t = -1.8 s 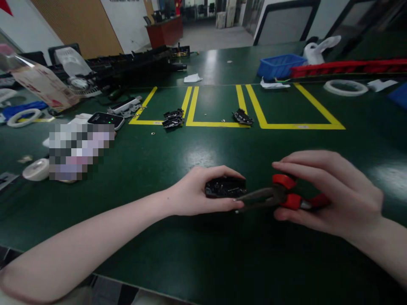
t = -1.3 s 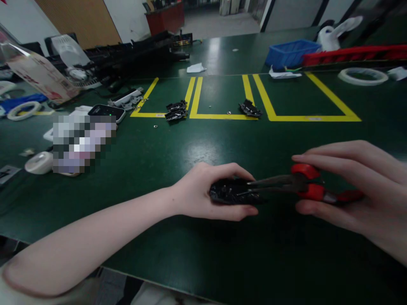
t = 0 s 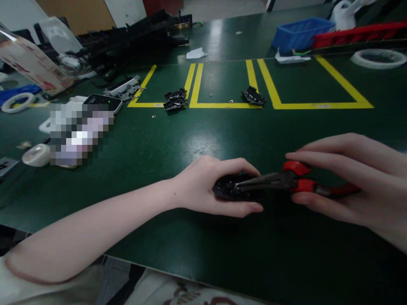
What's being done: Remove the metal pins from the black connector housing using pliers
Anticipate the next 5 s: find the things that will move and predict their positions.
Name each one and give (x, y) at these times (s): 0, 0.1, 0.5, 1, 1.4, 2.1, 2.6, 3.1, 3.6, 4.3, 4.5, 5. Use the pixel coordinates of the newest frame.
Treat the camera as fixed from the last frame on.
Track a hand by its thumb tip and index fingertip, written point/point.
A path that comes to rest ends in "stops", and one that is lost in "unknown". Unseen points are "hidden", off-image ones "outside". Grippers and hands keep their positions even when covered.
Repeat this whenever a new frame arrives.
red-handled needle-nose pliers: (293, 180) (292, 180) (289, 182) (289, 184) (290, 185) (285, 184) (289, 183) (285, 185) (288, 184) (289, 182) (287, 183) (284, 179)
left hand: (262, 215)/(258, 183) (263, 215)/(259, 183) (260, 212)/(260, 180) (263, 218)/(262, 181) (261, 220)/(261, 184) (259, 218)/(259, 189) (259, 216)/(258, 183) (261, 221)/(261, 187) (261, 221)/(260, 189) (260, 218)/(259, 186) (260, 219)/(260, 187) (257, 202)/(262, 164)
right hand: (289, 187)/(290, 158) (288, 185)/(290, 158) (285, 186)/(287, 162) (311, 178)/(286, 165) (311, 171)/(288, 166) (303, 172)/(283, 168) (308, 169)/(288, 165) (303, 172)/(286, 169) (304, 170)/(288, 165) (304, 168)/(289, 163) (302, 170)/(288, 164) (290, 186)/(285, 164)

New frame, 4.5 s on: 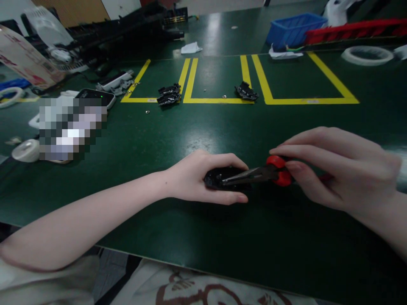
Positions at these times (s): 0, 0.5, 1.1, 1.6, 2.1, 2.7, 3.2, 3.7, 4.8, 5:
black connector housing: (225, 178) (224, 172) (220, 165) (222, 155) (226, 160) (222, 152) (220, 154) (219, 157) (216, 165) (218, 167)
red-handled needle-nose pliers: (273, 173) (270, 169) (273, 162) (276, 163) (279, 159) (278, 158) (275, 159) (275, 162) stops
left hand: (246, 206)/(249, 177) (244, 191)/(251, 155) (240, 177)/(253, 145) (242, 176)/(253, 135) (234, 188)/(252, 128) (233, 182)/(242, 117) (234, 184)/(243, 125) (241, 193)/(243, 132) (242, 193)/(236, 151) (243, 196)/(239, 150)
right hand: (287, 159)/(274, 155) (275, 175)/(272, 154) (267, 169)/(278, 149) (268, 167)/(283, 147) (270, 163)/(287, 144) (270, 162)/(283, 144) (268, 163)/(281, 146) (269, 166)/(281, 150) stops

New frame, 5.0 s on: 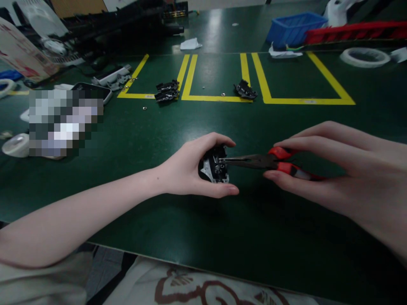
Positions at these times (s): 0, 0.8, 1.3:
left hand: (240, 194)/(237, 148) (239, 198)/(241, 138) (240, 197)/(240, 140)

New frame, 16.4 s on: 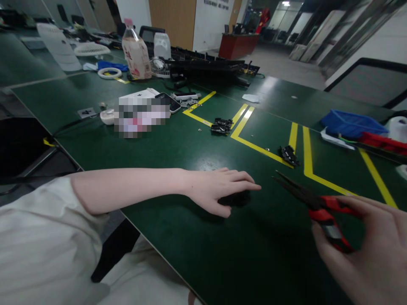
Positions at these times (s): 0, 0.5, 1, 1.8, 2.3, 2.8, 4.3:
black connector housing: (235, 197) (234, 196) (234, 200) (250, 227) (251, 229) (251, 230) (250, 233)
red-handled needle-nose pliers: (319, 206) (310, 235) (328, 242) (304, 246) (296, 250) (291, 248) (290, 246)
left hand: (232, 212)/(262, 189) (238, 211)/(241, 189) (238, 210)/(238, 194) (266, 255)/(271, 235) (271, 257)/(271, 232) (266, 256)/(268, 230) (266, 260)/(266, 232)
right hand: (313, 220)/(330, 197) (293, 237)/(313, 216) (301, 238)/(327, 206) (283, 241)/(289, 217) (279, 257)/(283, 229) (276, 251)/(281, 227) (293, 251)/(287, 235)

